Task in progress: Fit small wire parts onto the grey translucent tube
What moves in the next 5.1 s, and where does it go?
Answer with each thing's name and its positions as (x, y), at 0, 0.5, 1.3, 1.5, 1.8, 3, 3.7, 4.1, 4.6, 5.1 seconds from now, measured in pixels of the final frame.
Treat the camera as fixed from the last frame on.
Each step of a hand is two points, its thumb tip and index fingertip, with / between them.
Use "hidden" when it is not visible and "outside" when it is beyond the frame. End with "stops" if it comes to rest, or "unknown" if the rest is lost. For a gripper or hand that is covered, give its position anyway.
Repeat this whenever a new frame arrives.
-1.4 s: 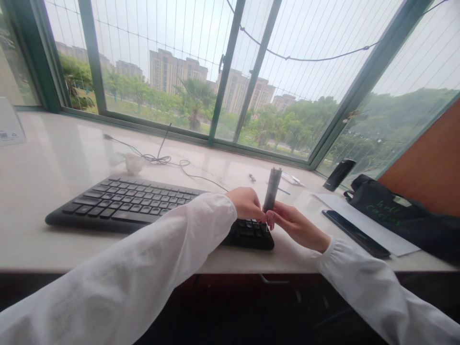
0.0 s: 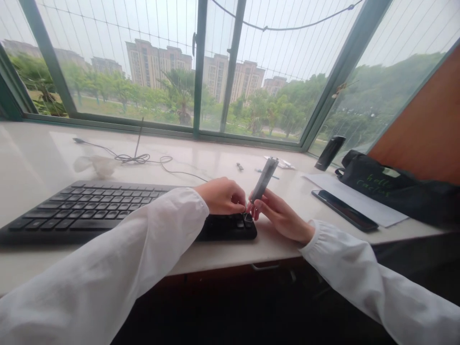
grey translucent tube with wire loops: (263, 181) (269, 183) (272, 182) (272, 182) (273, 184) (271, 187) (267, 186) (263, 184) (257, 181) (254, 183)
left hand: (245, 210)/(241, 212) (251, 230)/(241, 215) (256, 218)/(252, 217) (254, 216)/(251, 214) (253, 215)/(252, 213) (250, 217)/(248, 213) (247, 216)/(247, 212) (241, 216)/(245, 212) (240, 217)/(244, 210) (242, 217)/(241, 211)
right hand: (255, 202)/(251, 204) (256, 208)/(254, 200) (253, 205)/(255, 206) (254, 207)/(253, 207) (255, 208)/(252, 209) (255, 214)/(254, 205) (251, 211)/(250, 206) (245, 212)/(244, 209) (243, 211)/(240, 206) (244, 213)/(238, 202)

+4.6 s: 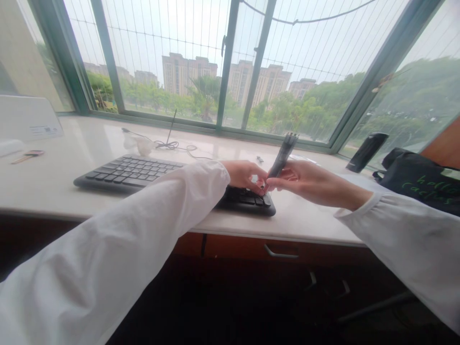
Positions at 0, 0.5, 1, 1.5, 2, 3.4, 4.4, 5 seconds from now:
grey translucent tube with wire loops: (282, 157) (278, 158) (287, 160) (288, 161) (289, 165) (284, 159) (277, 162) (297, 154)
left hand: (261, 196)/(264, 192) (263, 196)/(261, 192) (265, 193)/(260, 191) (267, 192)/(260, 193) (266, 195)/(261, 194) (266, 222)/(273, 194) (266, 220)/(272, 188) (266, 221)/(270, 183)
right hand: (266, 184)/(262, 183) (266, 185)/(260, 179) (271, 184)/(267, 181) (277, 182)/(269, 181) (275, 195)/(272, 189) (269, 178)/(267, 184) (263, 178)/(265, 180) (275, 170)/(275, 173)

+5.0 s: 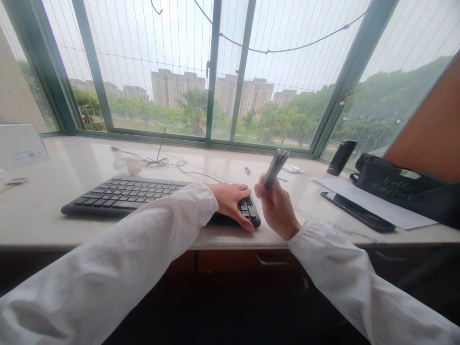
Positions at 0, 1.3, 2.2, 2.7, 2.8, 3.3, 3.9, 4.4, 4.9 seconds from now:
grey translucent tube with wire loops: (275, 170) (262, 173) (273, 174) (278, 174) (277, 174) (276, 175) stops
left hand: (253, 232)/(256, 194) (251, 231)/(257, 201) (252, 231)/(257, 203) (253, 230)/(253, 191) (254, 230)/(253, 191) (253, 231)/(255, 194) (251, 229)/(254, 191) (250, 229)/(253, 191) (253, 202)/(251, 203)
right hand: (257, 184)/(258, 186) (250, 178)/(254, 189) (257, 179)/(258, 189) (259, 181)/(259, 189) (259, 184)/(258, 190) (258, 187)/(257, 192) (260, 187)/(260, 192) (260, 186)/(259, 194) (261, 185)/(258, 199)

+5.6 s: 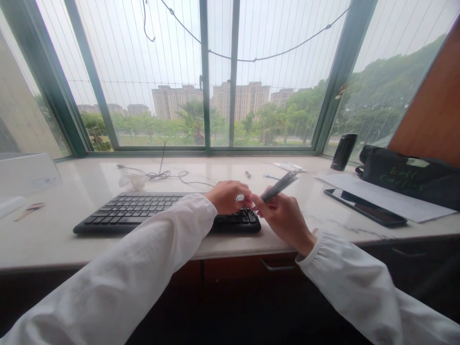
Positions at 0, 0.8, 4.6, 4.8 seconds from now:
grey translucent tube with wire loops: (277, 188) (270, 183) (272, 182) (275, 178)
left hand: (250, 204)/(249, 207) (250, 210)/(248, 211) (252, 237)/(254, 207) (254, 238)/(250, 207)
right hand: (252, 197)/(259, 209) (254, 193)/(256, 207) (252, 201)/(253, 204) (257, 192)/(260, 192)

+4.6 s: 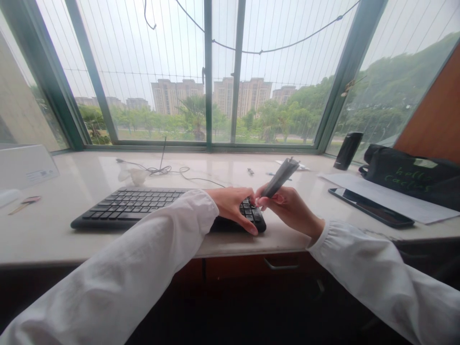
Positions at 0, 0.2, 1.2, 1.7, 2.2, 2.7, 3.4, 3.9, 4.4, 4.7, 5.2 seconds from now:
grey translucent tube with wire loops: (280, 179) (282, 175) (275, 173) (273, 174) (274, 175) (274, 175) (269, 175) (272, 177) (277, 178) (278, 178) (290, 187)
left hand: (257, 235)/(258, 205) (259, 236)/(254, 205) (264, 201)/(254, 202) (265, 203)/(254, 203) (264, 202)/(255, 203) (264, 200)/(255, 204) (260, 199)/(252, 202) (263, 202)/(254, 206) (263, 199)/(258, 200) (264, 199)/(262, 202) (266, 203)/(264, 207)
right hand: (259, 199)/(258, 202) (263, 190)/(265, 189) (266, 190)/(264, 190) (265, 195)/(263, 188) (263, 197)/(263, 191) (263, 196)/(263, 194) (259, 202)/(262, 195) (262, 204)/(263, 208) (261, 205)/(263, 201) (262, 204)/(263, 197) (263, 205)/(266, 205)

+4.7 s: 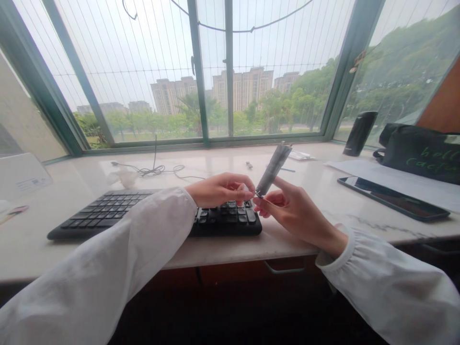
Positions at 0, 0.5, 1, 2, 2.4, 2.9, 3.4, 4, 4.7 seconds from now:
grey translucent tube with wire loops: (272, 171) (287, 179) (292, 188) (265, 176) (263, 177) (255, 172) (258, 173) (251, 168) (244, 170)
left hand: (255, 197)/(255, 199) (257, 201)/(257, 205) (257, 204)/(257, 209) (249, 201)/(245, 205) (248, 203)/(244, 205) (247, 192)/(243, 203) (248, 211)/(248, 206) stops
right hand: (255, 201)/(256, 193) (257, 202)/(260, 203) (259, 205)/(262, 208) (251, 209)/(254, 206) (247, 215)/(251, 208) (242, 198)/(241, 194) (246, 200)/(245, 195) (245, 193)/(244, 188) (239, 196)/(237, 187)

